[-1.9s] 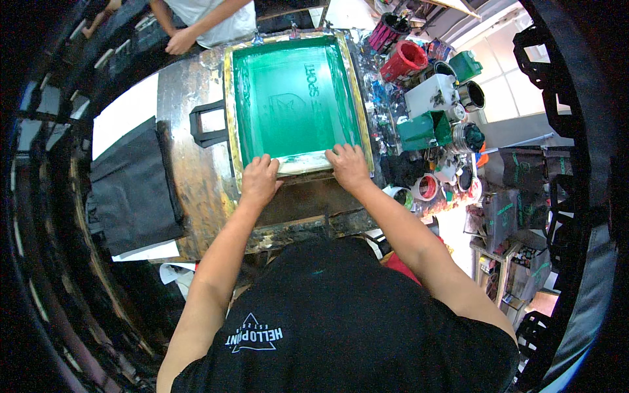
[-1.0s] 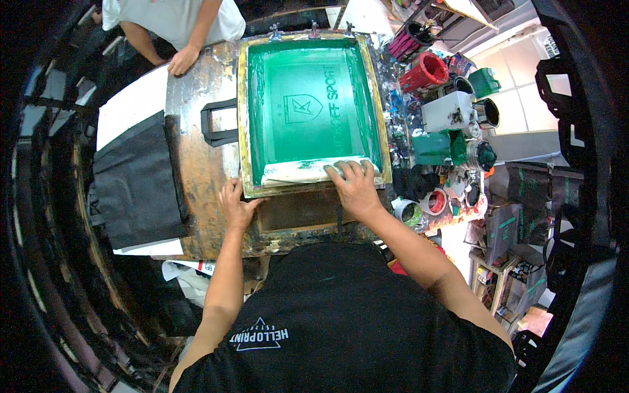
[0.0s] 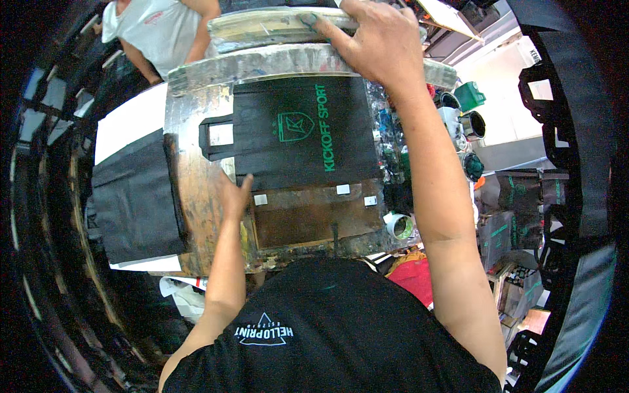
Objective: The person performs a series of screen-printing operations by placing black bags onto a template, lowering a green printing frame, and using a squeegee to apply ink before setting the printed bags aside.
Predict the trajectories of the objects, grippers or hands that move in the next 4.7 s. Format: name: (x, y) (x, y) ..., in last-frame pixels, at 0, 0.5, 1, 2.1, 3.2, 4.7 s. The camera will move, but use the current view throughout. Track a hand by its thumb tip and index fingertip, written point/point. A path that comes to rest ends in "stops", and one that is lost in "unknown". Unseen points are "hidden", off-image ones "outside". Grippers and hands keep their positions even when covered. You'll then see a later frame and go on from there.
green screen-printing frame: (310, 57) (316, 40) (321, 50) (311, 53) (300, 71) (308, 45)
ink-stained squeegee: (300, 27) (303, 6) (305, 12) (298, 21) (324, 67) (305, 9)
black tote bag: (300, 133) (309, 120) (173, 160) (127, 134) hidden hidden
black tote bag: (136, 201) (136, 201) (136, 201) (136, 201) (136, 201) (231, 148)
left hand: (247, 175)/(217, 164) (226, 143)/(226, 145) (114, 176)/(96, 185) (262, 245)/(230, 227) (183, 234)/(161, 225) (297, 158)/(282, 146)
right hand: (312, 22)/(351, 16) outside/(361, 11) (331, 13)/outside (331, 16)/outside (346, 59)/(381, 47) (321, 6)/outside

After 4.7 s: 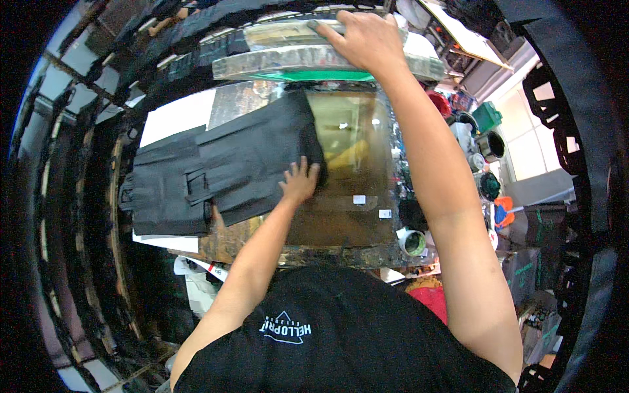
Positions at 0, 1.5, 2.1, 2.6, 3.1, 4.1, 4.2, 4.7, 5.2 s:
green screen-printing frame: (324, 67) (324, 86) (327, 136) (326, 139) (327, 149) stops
ink-stained squeegee: (310, 34) (307, 61) (323, 158) (317, 179) (318, 108) (319, 94) (320, 93) (319, 119) (321, 179)
black tote bag: (260, 157) (248, 145) stops
left hand: (318, 171)/(305, 160) (300, 175)/(291, 160) (242, 194)/(263, 199) (246, 195)/(264, 201) (248, 203)/(269, 207) (307, 98)/(292, 91) (307, 99)/(291, 92) (306, 124)/(290, 118) (300, 188)/(289, 178)
right hand: (319, 31)/(343, 21) (309, 47)/(346, 47) (347, 167)/(344, 145) (340, 186)/(335, 165) (335, 116)/(333, 96) (344, 100)/(342, 89) (344, 101)/(342, 90) (347, 124)/(346, 115) (351, 186)/(347, 173)

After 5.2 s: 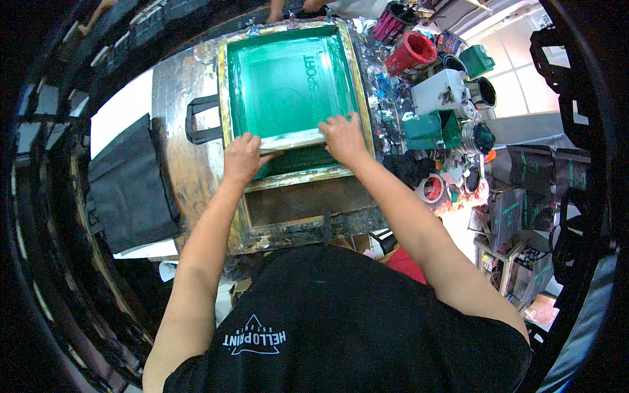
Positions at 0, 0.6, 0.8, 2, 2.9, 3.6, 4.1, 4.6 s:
green screen-printing frame: (292, 100) (292, 100) (292, 100) (281, 24) (277, 31) (266, 17) (284, 16) (281, 15)
ink-stained squeegee: (293, 141) (296, 168) (296, 172) outside outside outside outside outside
black tote bag: (202, 120) (202, 120) (202, 120) (202, 120) (168, 149) (139, 171) stops
left hand: (269, 156)/(255, 147) (259, 197)/(224, 173) (253, 197)/(230, 174) (247, 162)/(225, 161) (97, 189)/(91, 191) (227, 224)/(213, 230) (228, 218)/(212, 220) (249, 231)/(214, 227)
right hand: (328, 143)/(322, 130) (327, 173)/(319, 159) (325, 178)/(318, 163) outside outside outside outside outside

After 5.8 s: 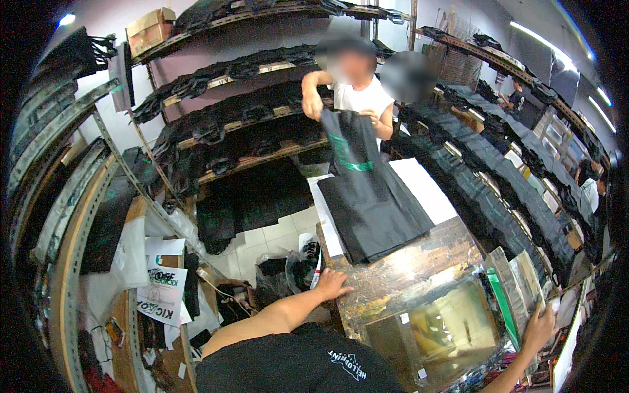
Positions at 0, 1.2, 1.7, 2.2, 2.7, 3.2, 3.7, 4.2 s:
green screen-printing frame: (507, 300) (508, 300) (509, 299) (513, 305) (511, 310) stops
black tote bag: (378, 216) (378, 216) (374, 210) (411, 242) (431, 292) (436, 294) hidden hidden
left hand: (352, 290)/(343, 280) (368, 255)/(363, 232) (362, 239)/(361, 234) (407, 271)/(405, 266) (421, 345)/(425, 328) (387, 335)/(407, 314) unknown
right hand: (541, 305)/(551, 306) (541, 308)/(551, 309) (538, 307)/(547, 308) (535, 305)/(543, 309) (533, 305)/(539, 315) (533, 300)/(538, 311) (535, 299)/(545, 304) (540, 294)/(541, 311)

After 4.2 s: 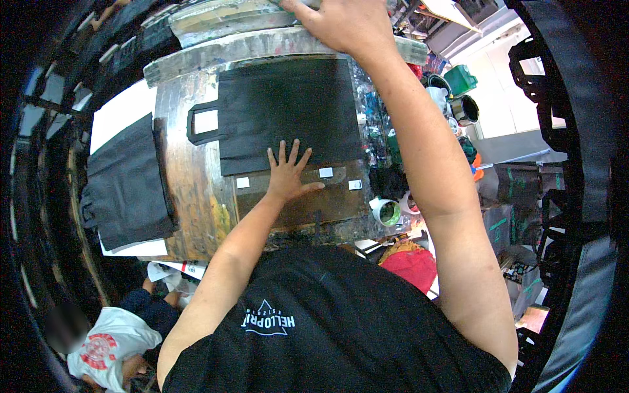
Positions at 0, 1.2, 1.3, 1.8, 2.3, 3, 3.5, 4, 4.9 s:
green screen-printing frame: (280, 49) (285, 111) (283, 113) (287, 114) (288, 120) (289, 118) (289, 115) (290, 117) (286, 114)
ink-stained squeegee: (258, 16) (284, 145) (282, 139) (278, 151) (276, 70) (281, 79) (293, 162) (294, 111) (283, 57)
right hand: outside/(323, 2) (309, 151)/(305, 130) (309, 148)/(306, 127) (305, 152)/(298, 136) (297, 77)/(292, 56) (308, 87)/(306, 64) (322, 166)/(316, 146) (323, 107)/(313, 97) (308, 55)/(297, 36)

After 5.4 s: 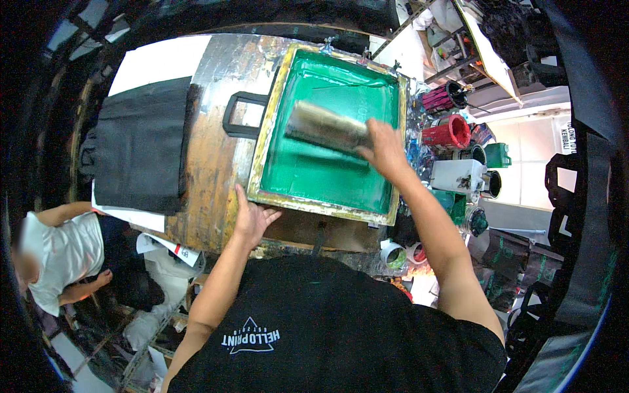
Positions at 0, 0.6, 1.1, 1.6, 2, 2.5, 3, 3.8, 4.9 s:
ink-stained squeegee: (336, 131) (316, 154) (325, 107) (329, 81) (324, 73) (316, 81) (303, 76) (346, 65) (342, 68)
right hand: (361, 149)/(369, 127) (338, 169)/(340, 153) (343, 123)/(349, 103) (348, 92)/(353, 80) (333, 81)/(342, 74) (306, 91)/(331, 87) (297, 85)/(313, 79) (371, 79)/(366, 68) (363, 81)/(359, 64)

